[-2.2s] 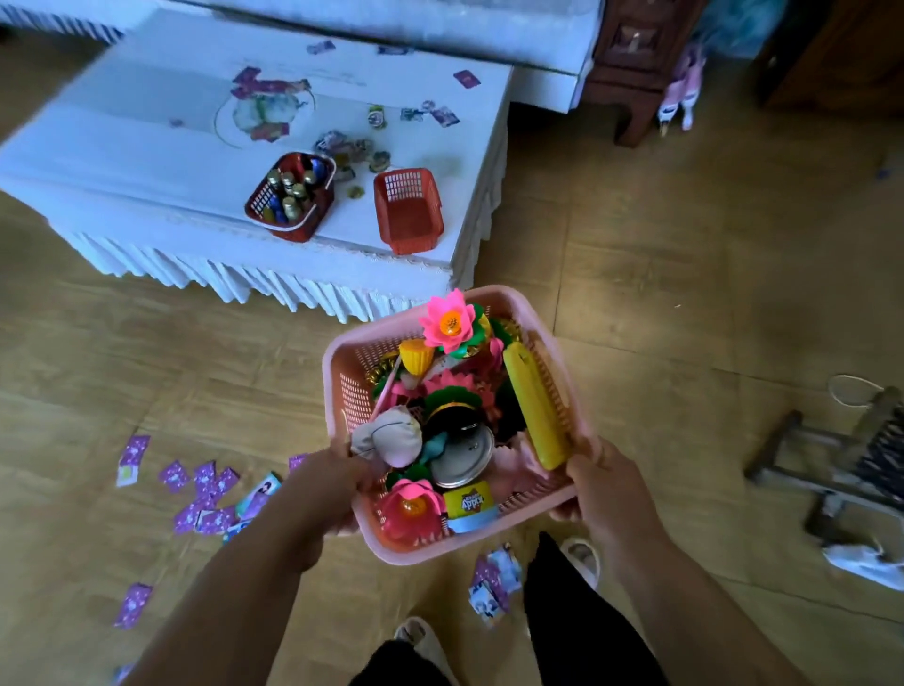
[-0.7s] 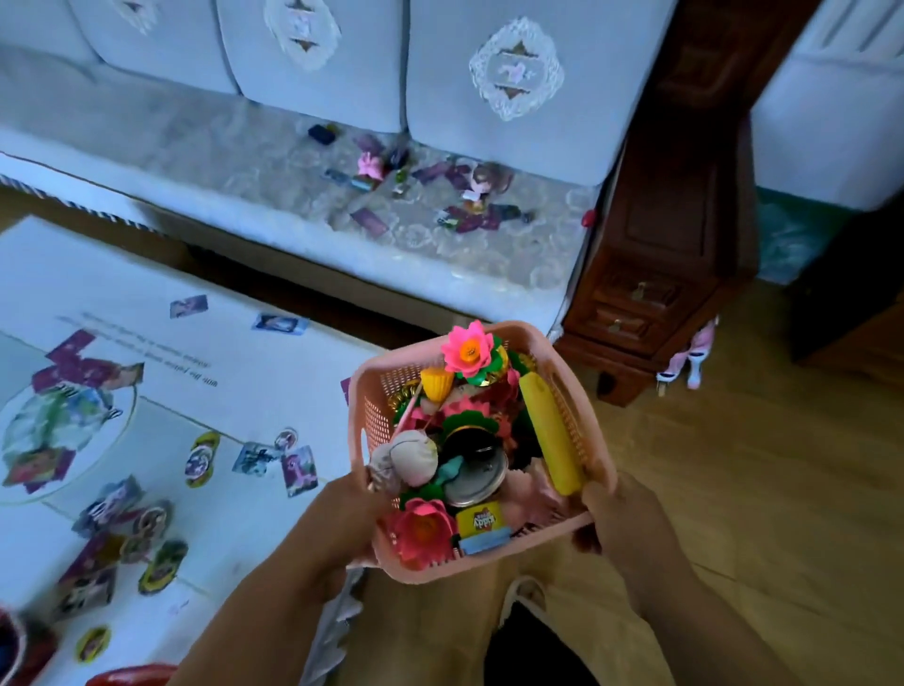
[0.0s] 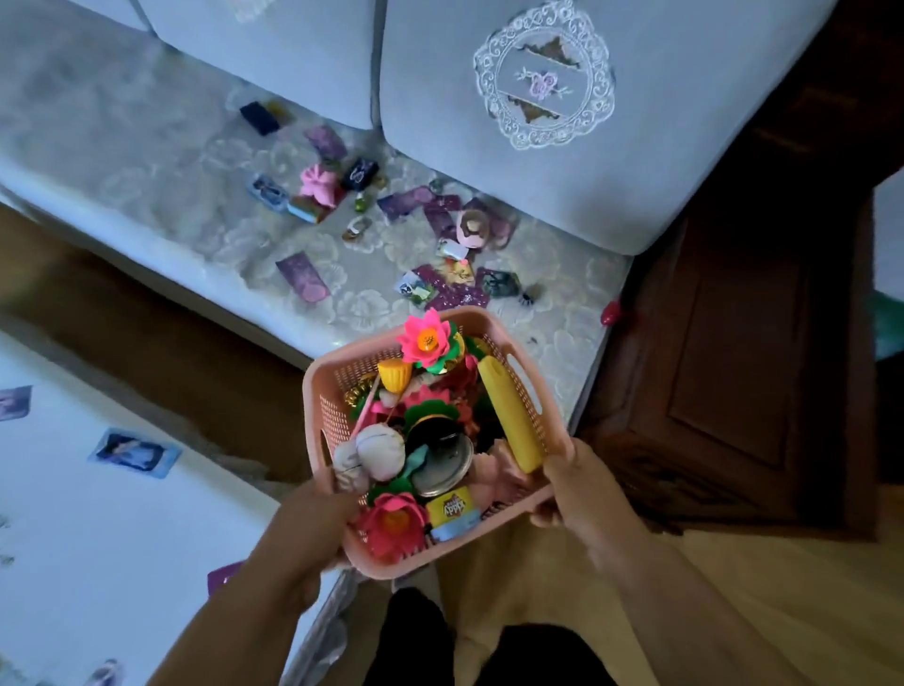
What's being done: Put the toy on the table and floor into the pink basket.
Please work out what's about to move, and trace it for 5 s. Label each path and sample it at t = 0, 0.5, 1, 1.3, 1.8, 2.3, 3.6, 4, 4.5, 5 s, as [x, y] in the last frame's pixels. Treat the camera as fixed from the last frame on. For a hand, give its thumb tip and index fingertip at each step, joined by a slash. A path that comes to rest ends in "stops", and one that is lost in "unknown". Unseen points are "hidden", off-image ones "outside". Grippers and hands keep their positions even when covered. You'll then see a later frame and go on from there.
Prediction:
pink plastic basket: [435, 441] [452, 351] [482, 332] [473, 314] [433, 302] [394, 255] [311, 258] [325, 264] [326, 253] [313, 253]
small red toy: [610, 313] [610, 313] [565, 301] [537, 294] [497, 217] [410, 223] hidden hidden hidden hidden
small dark grey toy: [527, 298] [527, 298] [527, 298] [527, 298] [482, 214] [370, 235] hidden hidden hidden hidden
pink gadget with gold window and strap: [472, 226] [472, 226] [472, 226] [472, 226] [472, 226] [470, 223] [292, 244] [306, 252] [310, 242] [298, 241]
left hand: [365, 492]/[370, 479] [406, 390]/[412, 371] [446, 351]/[449, 349] [454, 325]/[439, 333] [405, 330]/[410, 325] [369, 268]/[365, 268] [310, 308]/[310, 283] [322, 311]/[324, 291] [324, 295]/[324, 279] [311, 294]/[311, 283]
right hand: [550, 461]/[539, 448] [560, 323]/[572, 318] [598, 321]/[594, 315] [523, 289]/[544, 290] [474, 216]/[481, 213] [455, 232]/[479, 216] [469, 263]/[468, 268] [463, 261]/[462, 262] [444, 264]/[450, 265] [444, 260]/[449, 263]

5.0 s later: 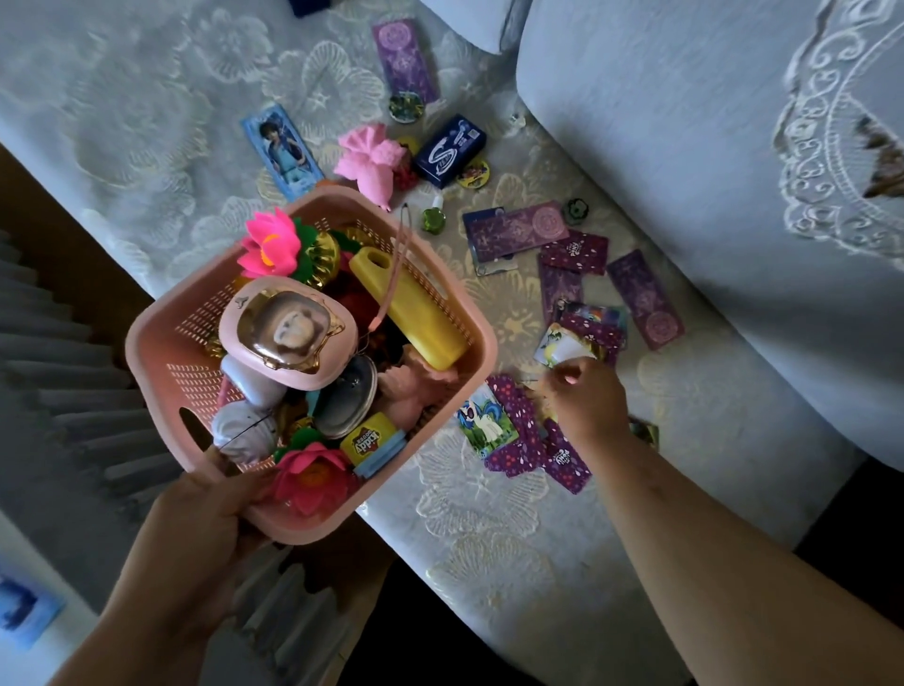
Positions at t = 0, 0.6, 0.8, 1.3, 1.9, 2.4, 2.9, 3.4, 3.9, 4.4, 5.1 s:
pink plastic basket: [312, 362] [331, 359] [328, 334] [321, 209] [236, 104] [170, 87] [144, 107] [118, 121] [108, 168] [102, 188] [115, 186]
pink gadget with gold window and strap: [288, 331] [315, 322] [308, 296] [294, 174] [193, 73] [131, 54] [97, 73] [74, 88] [66, 137] [65, 162] [85, 163]
tiny pink trinket: hidden [477, 302] [399, 313] hidden hidden hidden hidden hidden hidden hidden hidden
small dark green round toy: [576, 209] [576, 209] [576, 209] hidden hidden outside hidden hidden hidden hidden hidden
blue and orange block toy: [337, 205] [337, 205] [337, 205] [337, 205] [337, 205] [337, 205] [337, 205] [337, 205] [337, 205] [273, 73] [171, 91]
pink goldfish toy: [370, 161] [370, 161] [370, 161] [370, 161] [370, 161] [370, 161] [370, 161] [370, 161] [344, 109] [339, 98] [332, 81]
left hand: [281, 473]/[291, 432] [297, 462]/[306, 421] [292, 446]/[298, 401] [277, 292]/[286, 262] [194, 201]/[215, 184] [154, 187]/[168, 170] [147, 214]/[151, 179] [127, 227]/[128, 191] [111, 264]/[118, 238] [106, 285]/[110, 257] [113, 283]/[112, 256]
right hand: [547, 373]/[551, 375] [460, 305]/[472, 275] [537, 244]/[539, 238] [562, 208]/[573, 199] [512, 114]/[517, 122] outside [418, 218]/[428, 202] [382, 141]/[396, 153] [286, 108]/[300, 101] [272, 56]/[294, 53] [264, 79]/[299, 41]

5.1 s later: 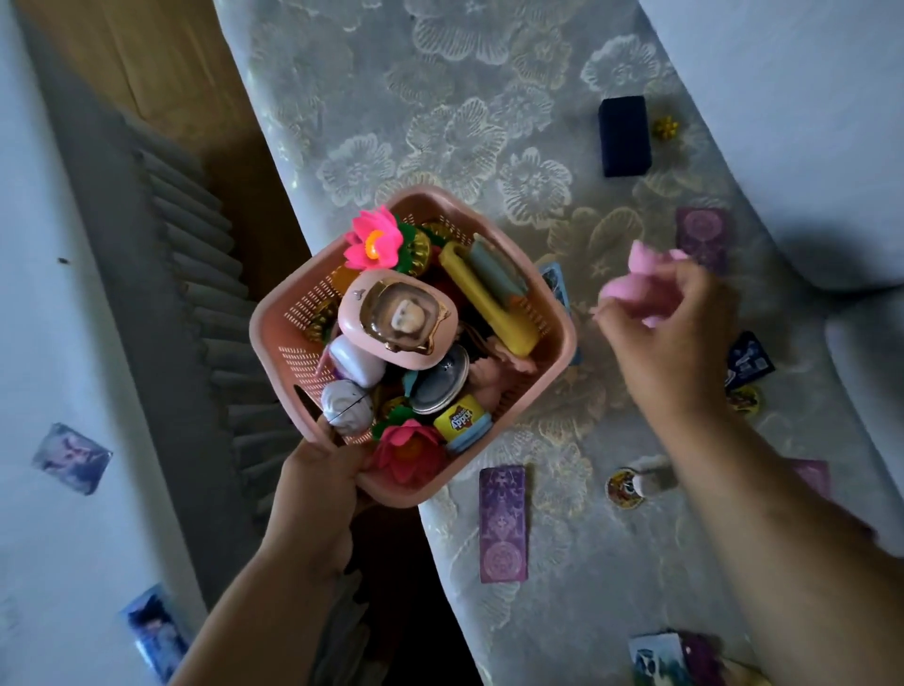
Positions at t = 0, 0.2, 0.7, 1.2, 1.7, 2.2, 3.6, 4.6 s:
pink plastic basket: [414, 344] [414, 343] [453, 353] [471, 328] [478, 351] [402, 311] [416, 145] [419, 147]
pink gadget with gold window and strap: [398, 318] [405, 312] [495, 326] [513, 300] [482, 280] [446, 257] [454, 125] [450, 117]
blue and orange block toy: [497, 269] [510, 267] [543, 262] [579, 256] [594, 274] [514, 206] [500, 77] [499, 63]
pink goldfish toy: [644, 286] [488, 277] [375, 312] [370, 298] [380, 306] [284, 282] [329, 155] [330, 158]
dark blue gum box: [746, 362] [746, 362] [746, 362] [735, 353] [539, 340] [391, 303] [413, 154] [411, 153]
dark blue gum box: [624, 136] [624, 136] [624, 136] [624, 136] [624, 136] [624, 136] [621, 128] [519, 103]
left hand: [387, 449]/[388, 413] [389, 448]/[396, 414] [406, 444]/[415, 416] [440, 429]/[449, 401] [426, 452]/[440, 424] [360, 426]/[373, 402] [391, 232]/[411, 235] [391, 248]/[404, 224]
right hand: [602, 297]/[648, 264] [455, 336]/[502, 252] [500, 253]/[496, 236] [695, 373]/[714, 364] [520, 389]/[551, 335] [652, 393]/[654, 377] [585, 129]/[645, 142] [515, 81]/[542, 109]

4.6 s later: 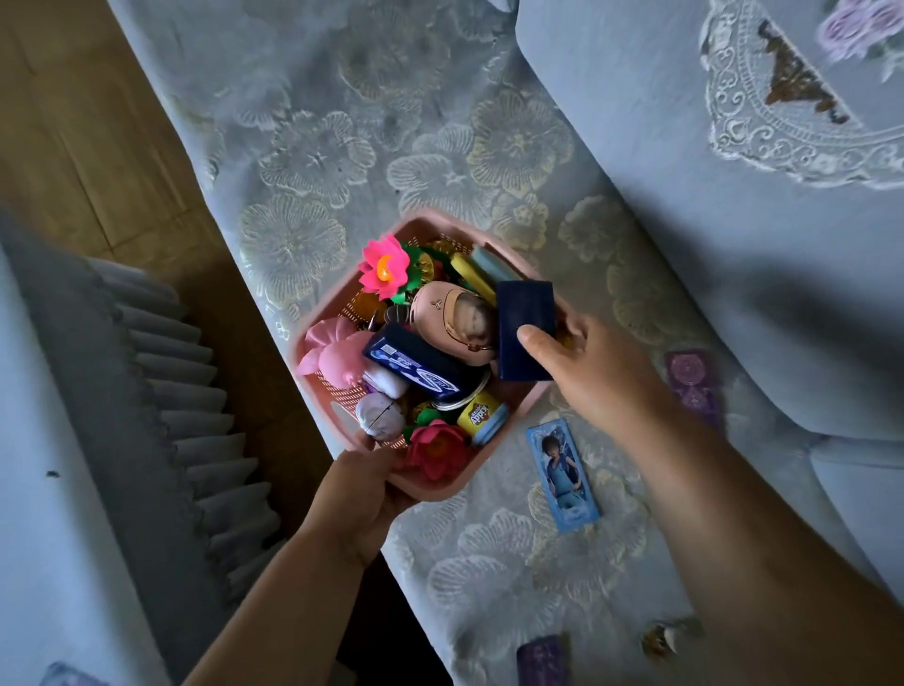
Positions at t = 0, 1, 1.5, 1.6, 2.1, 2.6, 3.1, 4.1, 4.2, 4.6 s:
pink plastic basket: [428, 351] outside outside outside outside outside outside outside outside outside
pink gadget with gold window and strap: [455, 321] [643, 655] outside outside [579, 672] [605, 664] outside outside outside outside
blue and orange block toy: [494, 266] [751, 612] outside [689, 685] [651, 642] [682, 636] outside outside outside outside
pink goldfish toy: [336, 352] outside outside outside outside outside outside outside outside outside
dark blue gum box: [424, 366] outside outside outside outside outside outside hidden hidden hidden
dark blue gum box: [525, 330] outside outside outside outside outside outside outside outside outside
small white block: [690, 636] [690, 636] [690, 636] [691, 643] [696, 678] outside outside hidden hidden hidden
left hand: [412, 457]/[421, 427] outside outside outside outside outside outside outside outside outside
right hand: [524, 323]/[544, 323] outside outside outside [685, 679]/[658, 640] outside/[691, 679] outside outside outside outside

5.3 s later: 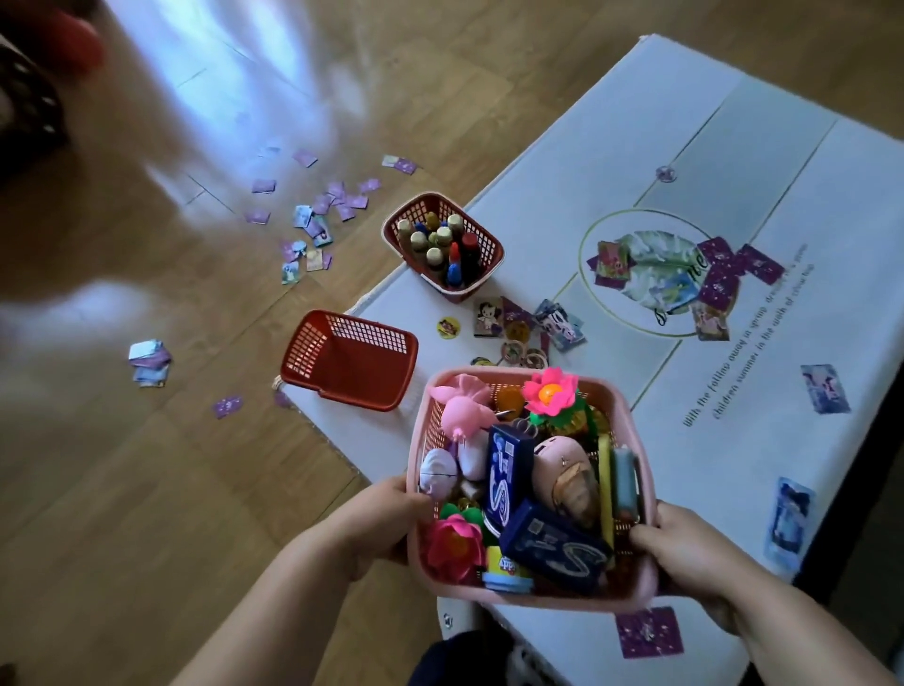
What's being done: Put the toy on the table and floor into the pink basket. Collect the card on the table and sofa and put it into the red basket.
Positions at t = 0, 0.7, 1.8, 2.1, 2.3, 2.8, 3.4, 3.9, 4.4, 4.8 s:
pink plastic basket: [533, 488] [499, 420] [611, 349] [625, 356] [622, 349] [592, 286] [491, 207] [477, 209] stops
pink gadget with gold window and strap: [565, 478] [521, 412] [624, 348] [637, 354] [632, 348] [597, 279] [494, 200] [488, 206] stops
blue and orange block toy: [624, 482] [575, 439] [641, 409] [651, 413] [650, 405] [624, 329] [530, 225] [520, 229] stops
pink goldfish toy: [465, 407] [465, 337] [633, 274] [648, 286] [642, 279] [603, 217] [483, 156] [473, 162] stops
dark blue gum box: [507, 478] [473, 393] [608, 300] [624, 308] [617, 302] [579, 242] [472, 177] stops
dark blue gum box: [557, 546] [491, 456] [581, 349] [597, 350] [591, 346] [558, 284] [464, 215] [459, 222] stops
white-rimmed red basket of toy bottles: [442, 246] [442, 246] [442, 246] [442, 246] [442, 246] [430, 258] [410, 284] [405, 276] [406, 267] [406, 267]
yellow round token: [448, 327] [448, 327] [450, 327] [489, 351] [489, 351] [489, 351] [489, 351] [489, 351] hidden hidden
bunch of cartoon cards and tokens: [520, 328] [520, 328] [520, 328] [520, 328] [520, 328] [520, 328] [520, 328] [517, 331] [509, 413] [530, 418]
left hand: [431, 517]/[443, 507] [361, 398]/[365, 407] [447, 350]/[451, 325] [461, 331]/[476, 312] [417, 300]/[432, 285] [423, 292]/[424, 291] [388, 318]/[403, 311] [385, 309]/[406, 305] [467, 336]/[483, 341] [548, 349]/[563, 324]
right hand: [630, 542]/[606, 533] [563, 492]/[543, 482] [591, 427]/[593, 419] [605, 429]/[606, 418] [604, 426]/[607, 412] [585, 354]/[583, 342] [506, 257]/[509, 248] [500, 314]/[510, 311] [521, 409]/[518, 390] [637, 397]/[653, 380]

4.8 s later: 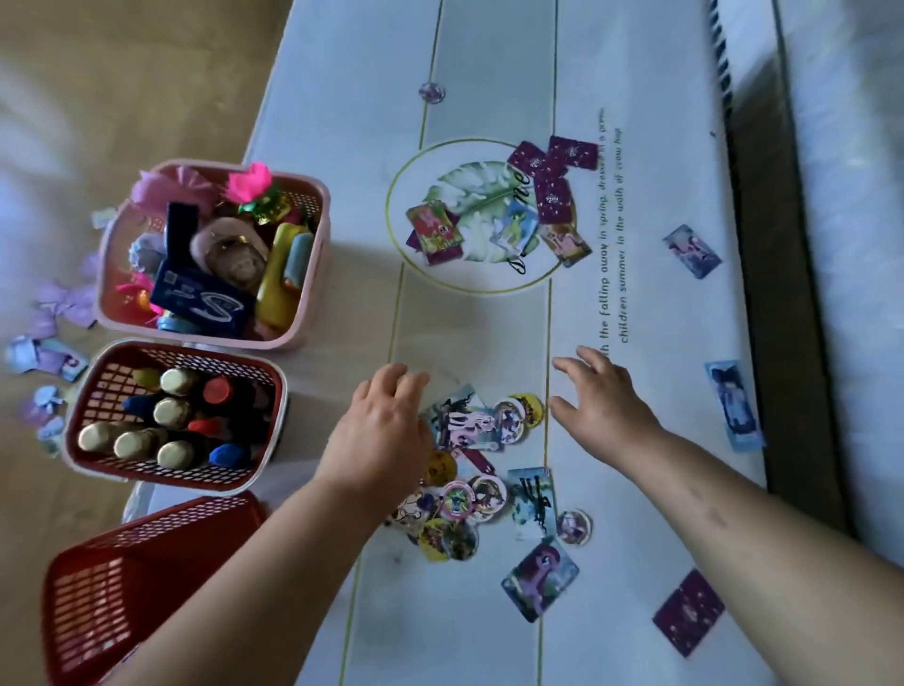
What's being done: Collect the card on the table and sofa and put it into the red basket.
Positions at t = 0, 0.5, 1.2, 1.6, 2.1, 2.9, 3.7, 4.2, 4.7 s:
red and green picture card: [434, 226] [434, 226] [437, 224] [438, 222] [440, 228] [435, 225] [509, 362] [500, 417] [490, 480]
blue card with green pony: [514, 226] [514, 226] [514, 226] [514, 226] [514, 226] [514, 226] [515, 395] [539, 433] [507, 505]
bunch of purple cards: [551, 173] [551, 173] [550, 174] [509, 276] [522, 286] [522, 286] [528, 411] [518, 465] [518, 465]
brown card with pink pony: [565, 243] [565, 243] [565, 243] [565, 243] [565, 243] [565, 243] [563, 354] [554, 405] [554, 405]
purple round token: [432, 93] [432, 93] [432, 93] [432, 93] [432, 93] [521, 244] stops
blue card with white and pink pony: [692, 250] [692, 250] [692, 250] [692, 250] [690, 247] [687, 243] [545, 362] [566, 401] [566, 401]
long blue character card: [734, 405] [734, 405] [734, 405] [734, 405] [734, 405] [734, 405] [734, 405] [697, 391] [593, 462]
left hand: [423, 414]/[423, 366] [447, 284]/[433, 229] [445, 270]/[415, 207] [448, 265]/[417, 204] [446, 273]/[412, 214] [441, 274]/[414, 211] [495, 395]/[503, 347] [555, 441]/[553, 395] [497, 521]/[452, 459]
right hand: [552, 392]/[556, 357] [568, 275]/[581, 243] [518, 170]/[552, 134] [493, 219]/[498, 219] [418, 134]/[422, 96] [610, 262]/[636, 235] [538, 405]/[544, 365] [657, 426]/[689, 402] [631, 565]/[672, 533]

